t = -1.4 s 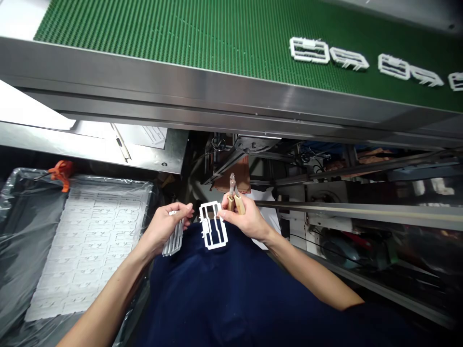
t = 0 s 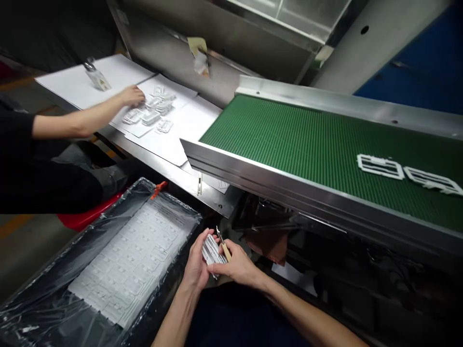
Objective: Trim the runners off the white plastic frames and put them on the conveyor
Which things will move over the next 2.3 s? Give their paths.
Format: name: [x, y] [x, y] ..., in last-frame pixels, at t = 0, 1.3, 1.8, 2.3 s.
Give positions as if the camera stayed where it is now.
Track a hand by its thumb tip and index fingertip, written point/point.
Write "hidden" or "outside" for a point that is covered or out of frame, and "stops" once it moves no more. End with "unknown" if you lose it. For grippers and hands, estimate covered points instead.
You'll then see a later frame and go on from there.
stack of white plastic frames: [212, 253] [161, 104] [176, 97] [168, 114]
left hand: [209, 230]/[212, 230] [163, 103]/[160, 102] [182, 91]/[182, 94] [127, 169]/[118, 165]

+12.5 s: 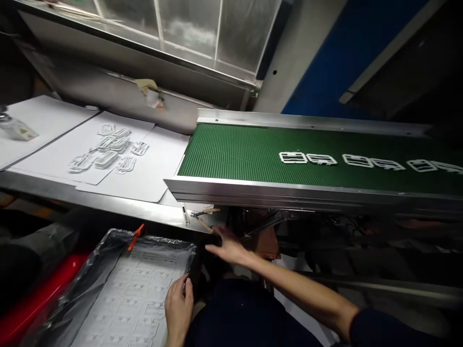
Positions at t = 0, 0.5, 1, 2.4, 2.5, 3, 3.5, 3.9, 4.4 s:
wooden-handled cutting pliers: [203, 216] [215, 234] [234, 235] [229, 241] [229, 241] [229, 248] [240, 271] [257, 273] [261, 279]
white plastic frame: hidden hidden [203, 239] [231, 277] [230, 276] [230, 283] [242, 311] [245, 315] [253, 318]
left hand: [190, 278]/[190, 273] [206, 201]/[202, 200] [211, 235]/[208, 240] [220, 261]/[218, 264] [220, 260]/[218, 264] [221, 267]/[218, 273] [233, 285]/[231, 293] [237, 287]/[235, 297] [245, 289]/[242, 300]
right hand: [209, 250]/[212, 231] [215, 242]/[218, 232] [231, 247]/[233, 247] [229, 264]/[228, 254] [229, 262]/[229, 255] [233, 274]/[230, 261] [245, 301]/[240, 291] [267, 283]/[255, 267] [275, 284]/[269, 272]

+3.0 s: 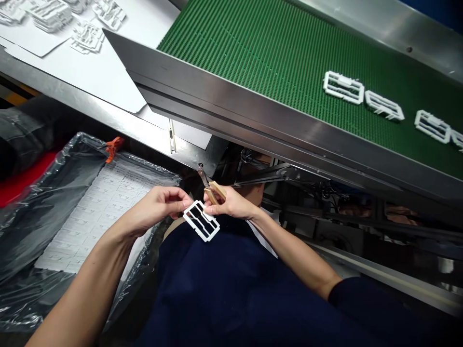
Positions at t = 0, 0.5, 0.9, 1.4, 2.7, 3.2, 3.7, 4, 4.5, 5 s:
wooden-handled cutting pliers: [211, 187] [216, 213] [235, 221] [237, 228] [257, 207] [259, 206] [263, 203] [260, 199] [256, 201] [256, 203]
white plastic frame: [201, 221] [205, 249] [207, 256] [214, 261] [220, 225] [224, 224] [226, 223] [228, 213] [235, 206] [237, 209]
left hand: [194, 204]/[190, 208] [202, 225]/[198, 232] [206, 229]/[201, 236] [214, 234]/[207, 241] [220, 199]/[232, 200] [225, 198]/[238, 201] [226, 198]/[240, 198] [220, 192]/[233, 185] [223, 187]/[231, 186] [226, 191]/[231, 188]
right hand: [206, 214]/[208, 201] [212, 241]/[211, 230] [243, 233]/[235, 214] [252, 238]/[249, 224] [262, 216]/[257, 199] [268, 213]/[264, 203] [265, 210]/[268, 209] [249, 214]/[253, 211] [243, 220]/[247, 212] [244, 220]/[246, 212]

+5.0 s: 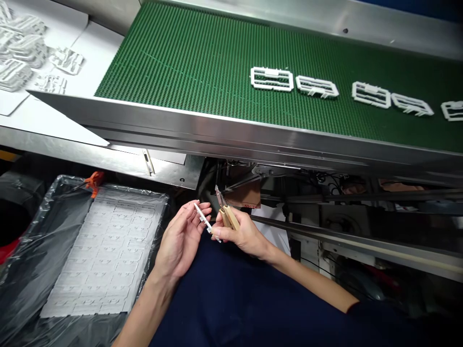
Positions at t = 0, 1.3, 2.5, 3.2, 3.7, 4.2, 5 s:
wooden-handled cutting pliers: [226, 211] [225, 205] [226, 193] [281, 15] hidden [210, 185] [209, 230]
white plastic frame: [207, 222] [211, 224] [209, 207] [184, 211] [151, 216] [154, 238] [156, 256]
white plastic frame: [272, 79] [272, 79] [272, 79] [268, 54] [250, 58] [194, 219] [194, 266]
left hand: [194, 206]/[199, 201] [197, 208]/[199, 205] [188, 195]/[201, 192] unknown
right hand: [213, 232]/[219, 222] [220, 221]/[213, 223] [220, 205]/[208, 211] [289, 53]/[292, 40] [271, 44]/[286, 28] [201, 218]/[208, 203] [204, 255]/[205, 244]

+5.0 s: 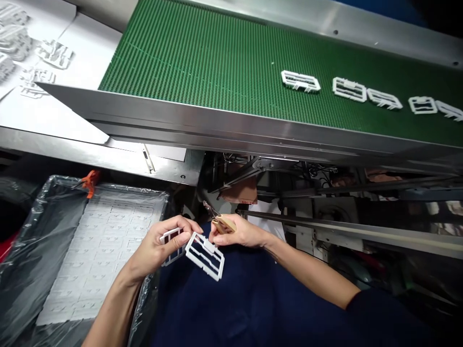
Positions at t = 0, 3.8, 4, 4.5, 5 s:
wooden-handled cutting pliers: [218, 221] [283, 208] [264, 205] [253, 212] [254, 210]
white plastic frame: [171, 246] hidden [223, 247] [211, 248] [212, 243]
white plastic frame: [205, 255] [256, 213] [226, 228] [212, 232] [212, 231]
left hand: [192, 232]/[190, 240] [332, 223]/[327, 241] [237, 204]/[249, 209] [221, 201]/[238, 214] [223, 201]/[237, 224]
right hand: [216, 243]/[215, 234] [271, 217]/[270, 213] [251, 212]/[254, 210] [264, 219]/[256, 208] [264, 214]/[257, 206]

